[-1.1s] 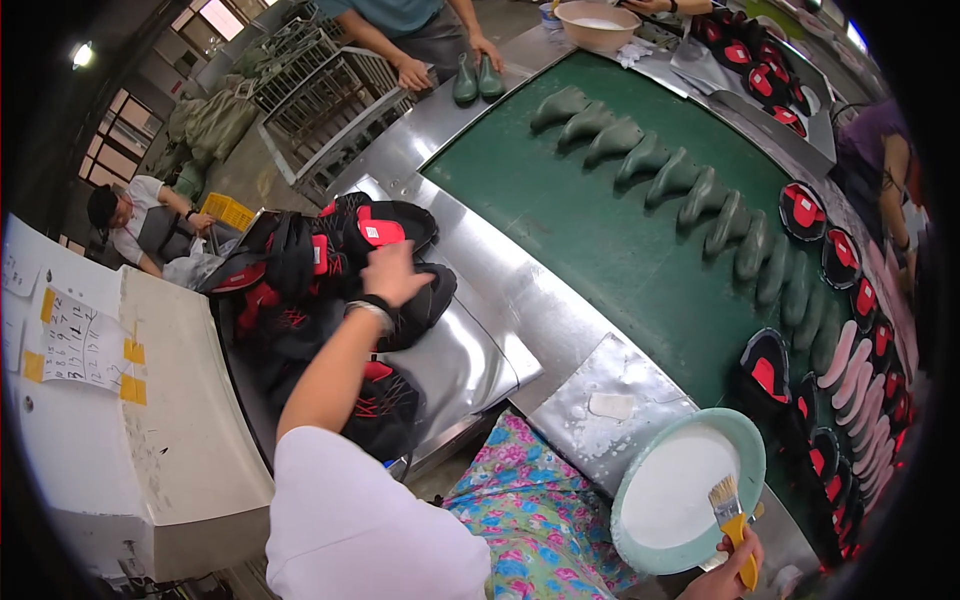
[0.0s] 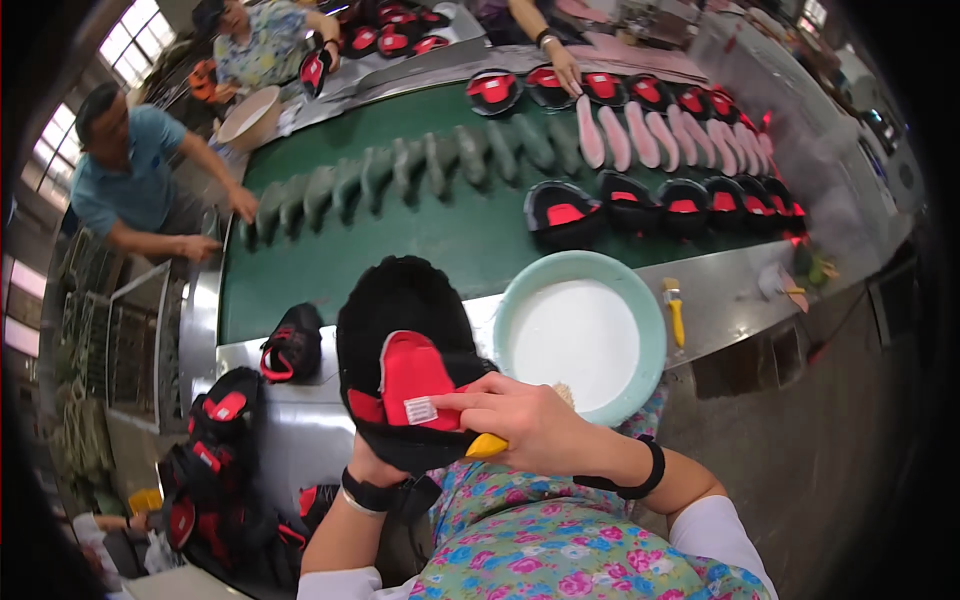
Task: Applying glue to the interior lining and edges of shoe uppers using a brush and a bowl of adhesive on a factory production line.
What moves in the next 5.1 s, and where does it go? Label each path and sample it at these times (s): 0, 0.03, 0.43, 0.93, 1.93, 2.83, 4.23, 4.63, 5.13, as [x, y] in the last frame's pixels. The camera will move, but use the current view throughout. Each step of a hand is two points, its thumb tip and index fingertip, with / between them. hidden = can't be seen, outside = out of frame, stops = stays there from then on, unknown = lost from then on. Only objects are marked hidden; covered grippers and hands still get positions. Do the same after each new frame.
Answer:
yellow-handled glue brush: [495, 441] [506, 436] [537, 428] [600, 363] [599, 413] [604, 372] [564, 302] [484, 273] [526, 232]
black shoe upper with red lining: [411, 364] [429, 357] [433, 404] [466, 459] [490, 386] [449, 391] [421, 329] [448, 241] [509, 212]
black shoe upper with red lining: [291, 345] [291, 345] [291, 345] [291, 345] [291, 345] [291, 345] [291, 345] [291, 345] [294, 318]
left hand: [396, 407]/[414, 367] [403, 401]/[415, 361] [421, 428]/[415, 404] [405, 468]/[437, 471] [480, 404]/[473, 372] [416, 390]/[431, 381] [403, 354]/[394, 323] [390, 310]/[361, 262] [277, 328]/[283, 323]
right hand: [472, 453]/[456, 420] [483, 451]/[468, 417] [520, 439]/[509, 411] [596, 366]/[600, 357] [598, 400]/[603, 408] [600, 377]/[601, 367] [518, 306]/[521, 299] [477, 293]/[471, 267] [517, 247]/[513, 226]

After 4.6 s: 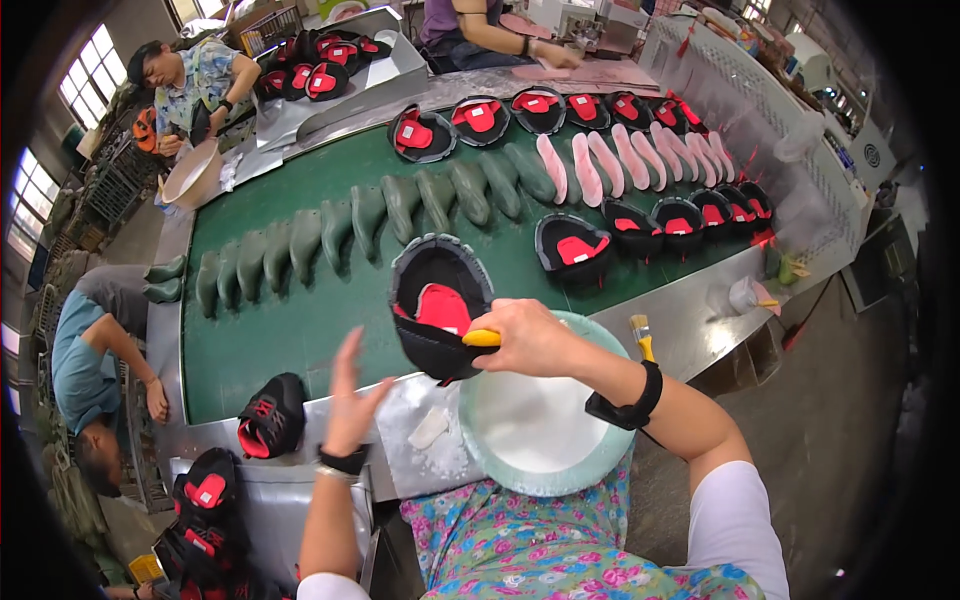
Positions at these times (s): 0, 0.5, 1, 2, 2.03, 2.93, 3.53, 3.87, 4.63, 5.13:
yellow-handled glue brush: [486, 337] [517, 282] [539, 510] [511, 442] [518, 434] [528, 447] [598, 435] [594, 427] [460, 428] [451, 426]
black shoe upper with red lining: [441, 306] [512, 278] [499, 257] stops
black shoe upper with red lining: [273, 417] [269, 393] [472, 427] [466, 489] [468, 490] [447, 487] [395, 428] [427, 286] hidden hidden
black shoe upper with red lining: [209, 486] [209, 486] [209, 486] [209, 486] [209, 486] [209, 486] [209, 486] [209, 486] [202, 460] [210, 409]
left hand: [382, 384]/[342, 335] [254, 407]/[258, 400] [448, 497]/[419, 435] [443, 503]/[443, 470] [445, 502]/[447, 470] [405, 491]/[424, 479] [350, 434]/[377, 425] [414, 314]/[417, 298] [215, 480]/[207, 492] [176, 542]/[164, 558]
right hand: [483, 361]/[471, 332] [509, 300]/[502, 277] [520, 524]/[491, 497] [526, 449]/[525, 430] [523, 448]/[522, 429] [528, 460]/[524, 443] [602, 421]/[597, 432] [605, 411]/[600, 421] [455, 403]/[464, 409] [446, 408]/[454, 416]

